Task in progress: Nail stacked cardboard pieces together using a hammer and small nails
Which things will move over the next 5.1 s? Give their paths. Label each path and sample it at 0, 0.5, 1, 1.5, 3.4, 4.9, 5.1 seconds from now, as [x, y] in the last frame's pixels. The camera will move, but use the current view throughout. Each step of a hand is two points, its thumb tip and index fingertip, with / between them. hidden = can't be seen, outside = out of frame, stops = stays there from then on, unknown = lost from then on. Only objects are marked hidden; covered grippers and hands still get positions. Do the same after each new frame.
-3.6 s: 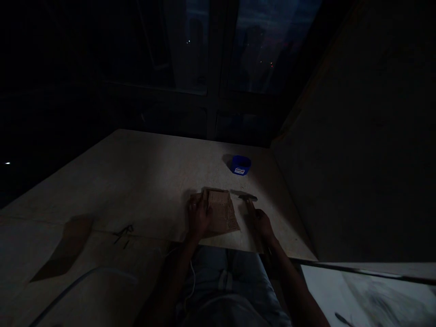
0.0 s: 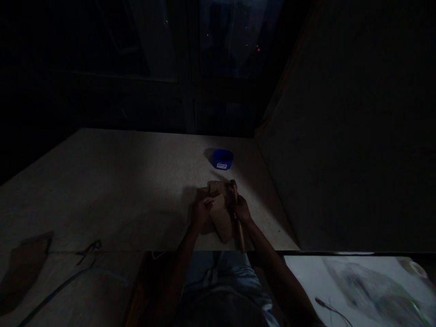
wooden-handled hammer: [237, 211] [237, 210] [237, 210] [235, 209] hidden [247, 222] [249, 220]
left hand: [213, 202]/[213, 198] [217, 202]/[219, 201] [222, 213]/[220, 200] [220, 213]/[218, 198] [234, 216]/[237, 212] [217, 213]/[215, 205] [215, 207]/[215, 204]

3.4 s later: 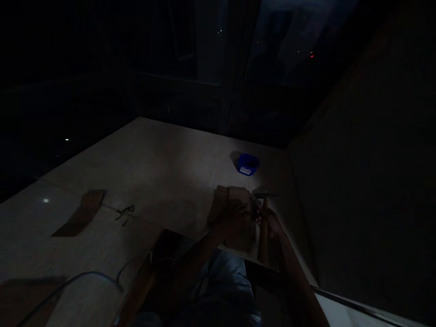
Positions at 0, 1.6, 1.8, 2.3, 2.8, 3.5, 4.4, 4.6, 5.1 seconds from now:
wooden-handled hammer: hidden [260, 232] [263, 231] [262, 230] [260, 227] [259, 229] [261, 238] [262, 240] [262, 246]
left hand: [248, 221]/[252, 219] [230, 214]/[230, 206] [230, 208]/[231, 205] [237, 205]/[238, 203] [236, 206]/[236, 204] [235, 213]/[234, 202] [142, 209]/[136, 206] [130, 217]/[122, 216] [118, 228]/[125, 224]

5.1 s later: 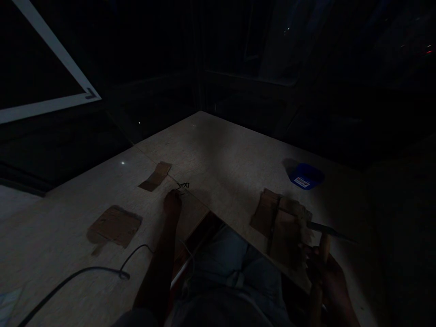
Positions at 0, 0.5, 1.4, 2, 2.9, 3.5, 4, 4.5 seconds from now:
wooden-handled hammer: [320, 268] [308, 265] [308, 247] [307, 247] [333, 256] [324, 250] stops
left hand: [177, 195]/[180, 194] [179, 196]/[183, 195] [295, 216]/[299, 216] [295, 220]/[301, 223] [292, 217]/[294, 212] stops
right hand: [305, 249]/[310, 253] [294, 246]/[297, 250] [301, 226]/[304, 232] [304, 228]/[303, 230] [332, 236]/[317, 239] [317, 231]/[306, 234] [314, 231]/[303, 232] [317, 233]/[305, 237]

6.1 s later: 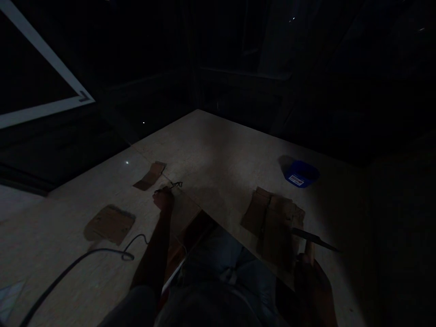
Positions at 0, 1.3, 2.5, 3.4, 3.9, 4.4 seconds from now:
wooden-handled hammer: hidden [323, 299] [299, 262] [300, 262] [311, 259] hidden
small dark nail: [157, 192] [282, 207] [283, 215] stops
left hand: [169, 190]/[167, 190] [283, 208]/[279, 203] [282, 213]/[283, 208] [281, 216]/[283, 210] stops

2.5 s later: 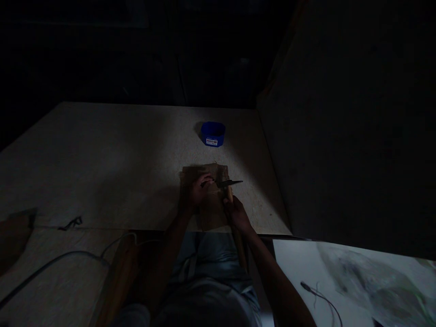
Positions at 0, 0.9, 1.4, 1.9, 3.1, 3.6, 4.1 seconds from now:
wooden-handled hammer: [233, 213] [234, 213] [237, 206] hidden [233, 204] [236, 200] [233, 201]

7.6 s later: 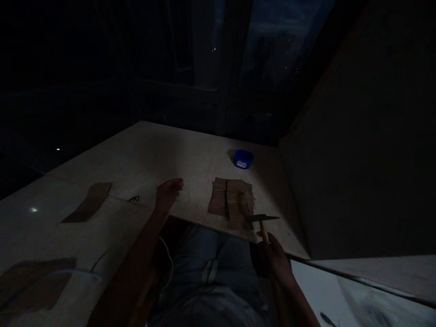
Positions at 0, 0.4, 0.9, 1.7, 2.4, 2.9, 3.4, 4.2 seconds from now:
wooden-handled hammer: [268, 252] [272, 246] [259, 223] [259, 222] [258, 225] [259, 223] [264, 209] [258, 211]
small dark nail: [174, 184] [234, 188] [236, 191] [238, 193] stops
right hand: [260, 241]/[258, 236] [264, 234]/[262, 229] [252, 211]/[252, 210] [252, 210]/[251, 210] [252, 213]/[251, 211] [253, 211]/[251, 210] [256, 199]/[252, 195] [250, 201]/[246, 199]

